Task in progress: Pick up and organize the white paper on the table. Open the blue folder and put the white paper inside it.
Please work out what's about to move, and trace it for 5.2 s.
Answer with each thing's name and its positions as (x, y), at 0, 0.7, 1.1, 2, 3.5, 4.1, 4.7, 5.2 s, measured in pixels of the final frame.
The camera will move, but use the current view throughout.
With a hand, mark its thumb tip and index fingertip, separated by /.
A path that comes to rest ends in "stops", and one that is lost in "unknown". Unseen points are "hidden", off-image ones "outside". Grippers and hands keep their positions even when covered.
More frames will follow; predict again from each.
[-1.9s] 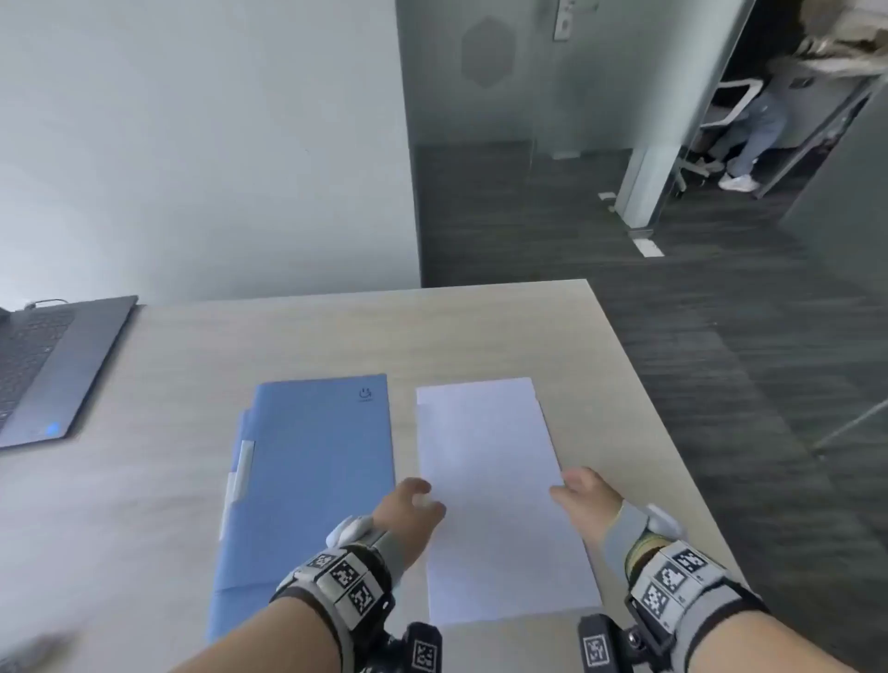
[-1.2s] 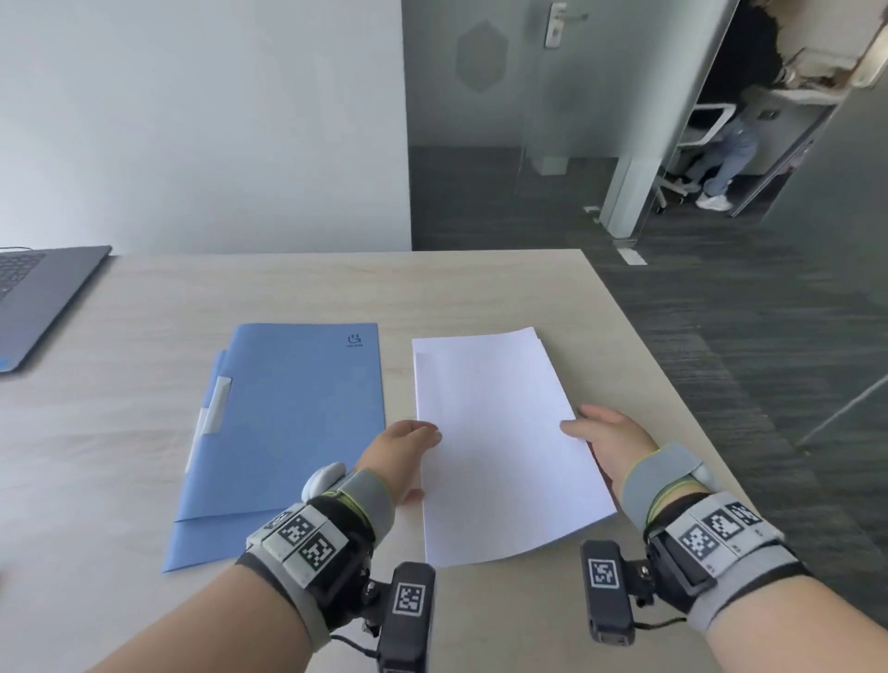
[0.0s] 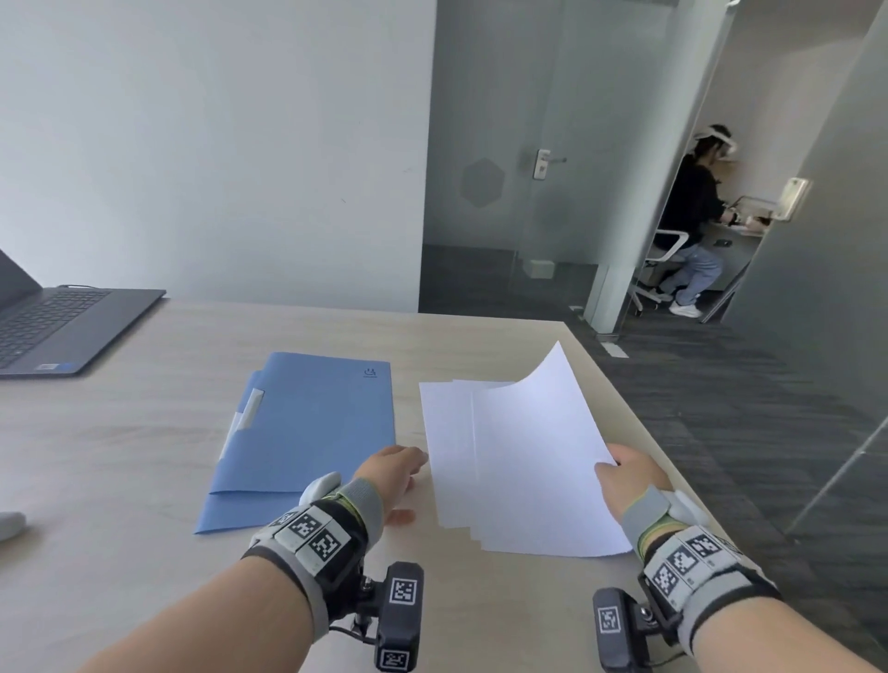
white paper sheets: (541, 462) (512, 381) (511, 414) (507, 415) (416, 449) (437, 449) (486, 455) (482, 488)
blue folder with white clip: (316, 420) (316, 420) (316, 420) (316, 420) (293, 436) (344, 458) (392, 464) (385, 495)
left hand: (420, 461)/(424, 464) (447, 395)/(451, 397) (462, 443)/(457, 434) (453, 457)/(451, 450) (222, 471)/(218, 458) (291, 502)/(310, 453) (333, 466)/(344, 433) (346, 472)/(345, 440)
right hand: (612, 473)/(588, 472) (557, 441)/(550, 413) (533, 457)/(532, 441) (529, 460)/(531, 442) (451, 484)/(448, 476) (468, 485)/(465, 476) (528, 497)/(526, 485) (525, 515)/(518, 512)

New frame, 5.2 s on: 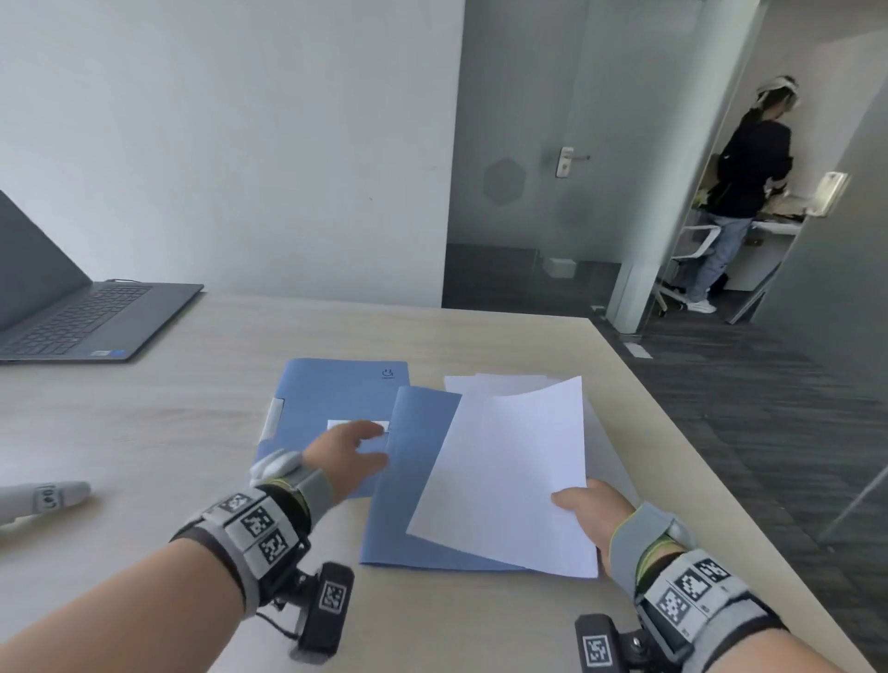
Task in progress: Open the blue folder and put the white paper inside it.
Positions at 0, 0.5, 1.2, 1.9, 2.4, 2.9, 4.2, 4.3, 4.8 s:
white paper sheets: (511, 475) (552, 432) (591, 430) (472, 451) (464, 455) (465, 452) hidden hidden hidden
blue folder with white clip: (416, 479) (456, 495) (439, 454) (379, 423) (376, 422) (375, 424) (472, 471) (468, 464) (476, 444)
left hand: (381, 454)/(379, 424) (438, 566)/(437, 484) (365, 470)/(390, 448) (340, 491)/(366, 465) (339, 495)/(355, 481) (343, 489)/(363, 471) (400, 480)/(410, 456) (394, 481)/(404, 449) (390, 442)/(384, 432)
right hand: (554, 501)/(546, 498) (591, 474)/(590, 474) (607, 469)/(602, 467) (517, 473)/(509, 468) (508, 472)/(506, 471) (508, 470)/(504, 470) (556, 473)/(549, 485) (558, 473)/(551, 469) (542, 460)/(526, 441)

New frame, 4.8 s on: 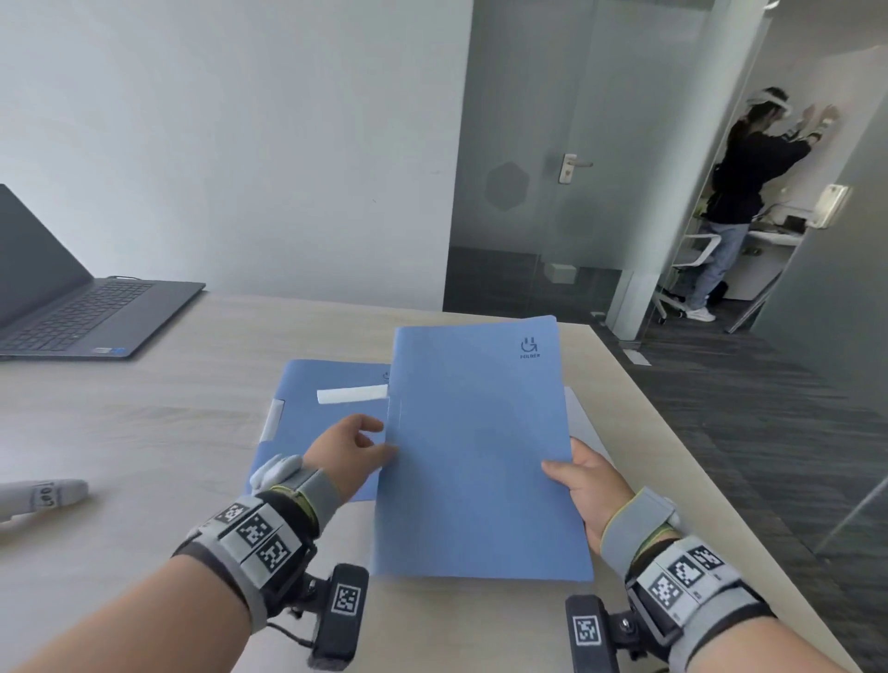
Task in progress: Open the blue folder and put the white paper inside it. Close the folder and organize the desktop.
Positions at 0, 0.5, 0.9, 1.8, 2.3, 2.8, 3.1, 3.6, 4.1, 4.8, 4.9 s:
blue folder with white clip: (479, 451) (472, 455) (471, 452) (415, 501) (412, 498) (402, 491) (402, 560) stops
blue folder with white clip: (322, 413) (322, 413) (322, 413) (327, 421) (308, 416) (329, 343) (425, 427) (451, 446) (432, 438) (406, 439) (411, 439)
left hand: (391, 446)/(386, 436) (378, 422)/(359, 428) (384, 429)/(396, 421) (324, 480)/(295, 437) (261, 446)/(264, 416) (290, 389)/(282, 353) (368, 454)/(367, 418) (451, 516)/(408, 439) (354, 441)/(361, 447) (367, 469)/(387, 509) (388, 462)/(406, 482)
right hand: (544, 468)/(527, 448) (542, 464)/(523, 443) (541, 466)/(523, 445) (484, 491)/(471, 485) (493, 491)/(484, 481) (473, 478)/(465, 478) (514, 450)/(495, 473) (508, 465)/(503, 465) (521, 444)/(508, 462) (526, 459)/(527, 439) (524, 461)/(526, 439)

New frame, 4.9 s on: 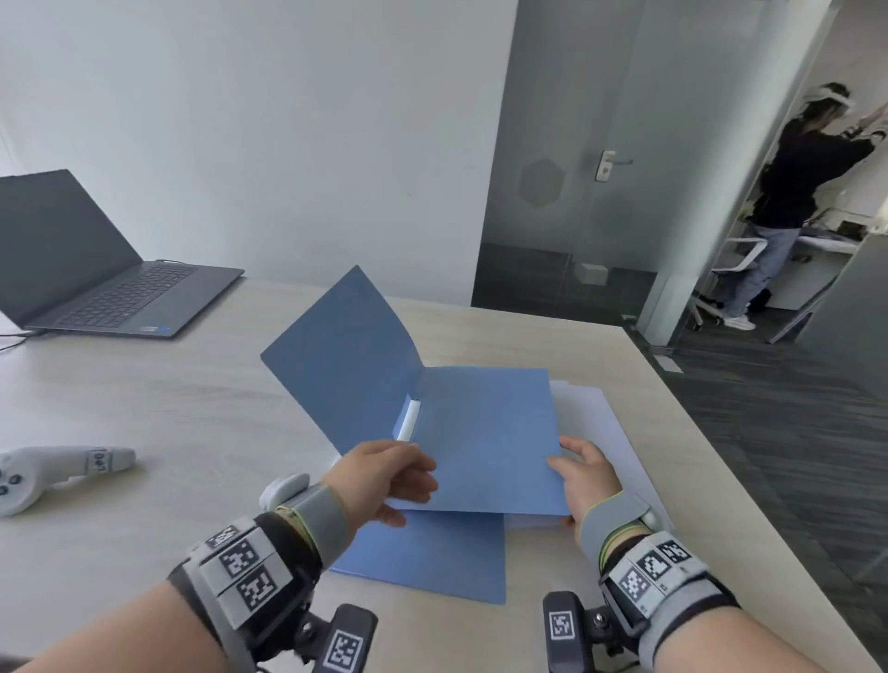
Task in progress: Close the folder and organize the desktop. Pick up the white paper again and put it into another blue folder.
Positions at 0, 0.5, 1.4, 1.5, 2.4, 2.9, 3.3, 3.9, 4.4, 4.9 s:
white paper sheets: (586, 420) (586, 420) (638, 476) (639, 475) (767, 552) (704, 465) (684, 403) (674, 427) (568, 439) (489, 435)
blue folder with white clip: (437, 430) (423, 438) (401, 427) (401, 427) (401, 427) (401, 427) (401, 427) (401, 427) (401, 427) (374, 430)
left hand: (414, 451)/(431, 472) (519, 493)/(516, 463) (572, 529)/(551, 476) (576, 523)/(553, 479) (668, 561)/(646, 521) (606, 450)/(553, 424) (569, 410)/(568, 398) (564, 459)/(564, 459) (450, 425)/(450, 423) (351, 458)/(336, 402)
right hand: (549, 460)/(552, 438) (572, 464)/(562, 468) (645, 505)/(649, 527) (657, 505)/(653, 517) (794, 574)/(792, 585) (731, 502)/(723, 475) (698, 443)/(688, 417) (660, 484)/(661, 472) (590, 477)/(582, 469) (528, 470)/(521, 469)

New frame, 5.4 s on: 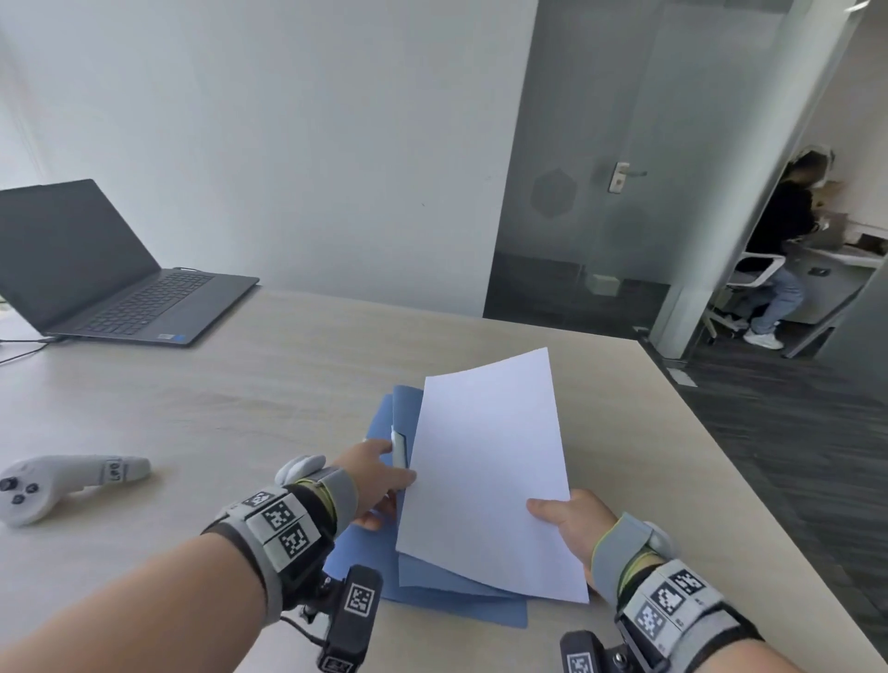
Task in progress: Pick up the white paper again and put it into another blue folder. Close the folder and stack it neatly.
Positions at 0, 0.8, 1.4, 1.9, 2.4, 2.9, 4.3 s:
white paper sheets: (488, 476) (490, 480) (599, 432) (667, 428) (564, 462) (529, 469) hidden
blue folder with white clip: (408, 486) (408, 493) (485, 491) (485, 461) (457, 450) (446, 442) (536, 490)
left hand: (412, 472)/(393, 441) (336, 431)/(337, 418) (466, 543)/(457, 481) (429, 511)/(454, 458) (410, 457)/(422, 456) (411, 478)/(423, 459) (482, 470)/(456, 448)
right hand: (525, 504)/(522, 506) (525, 504)/(527, 509) (600, 475)/(602, 479) (651, 462)/(658, 472) (590, 498)/(594, 505) (559, 502)/(571, 507) (612, 507)/(617, 532)

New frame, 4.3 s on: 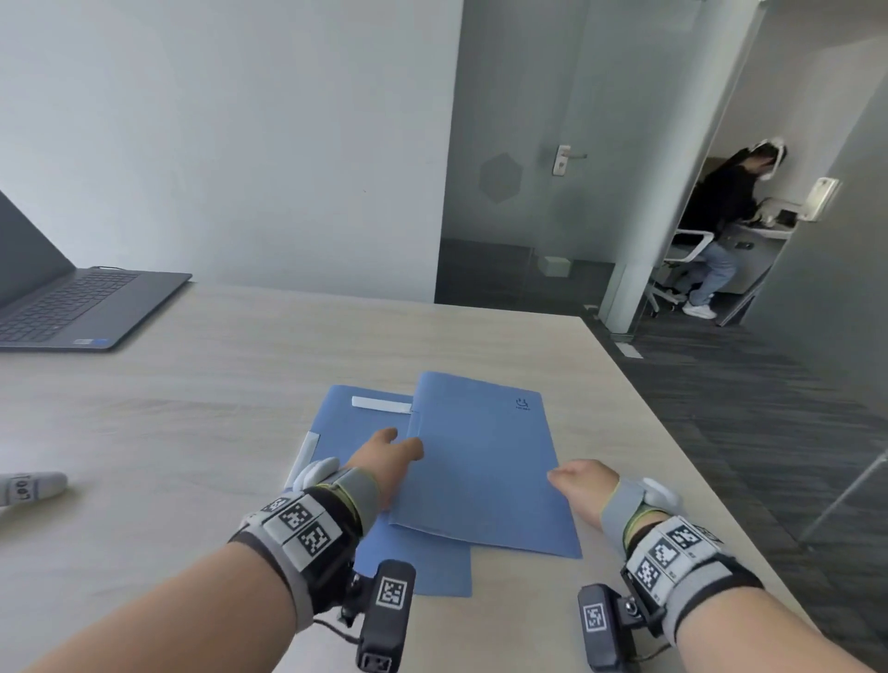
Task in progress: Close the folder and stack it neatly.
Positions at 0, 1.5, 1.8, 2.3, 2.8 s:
blue folder with white clip: (479, 465) (450, 447) (445, 448) (393, 479) (369, 491)
left hand: (423, 451)/(401, 432) (351, 413)/(356, 424) (346, 443)/(369, 419) (317, 469)/(305, 419) (297, 478)/(304, 444)
right hand: (552, 474)/(557, 497) (524, 447)/(503, 431) (520, 452)/(499, 435) (462, 482)/(455, 476) (485, 474)/(479, 476)

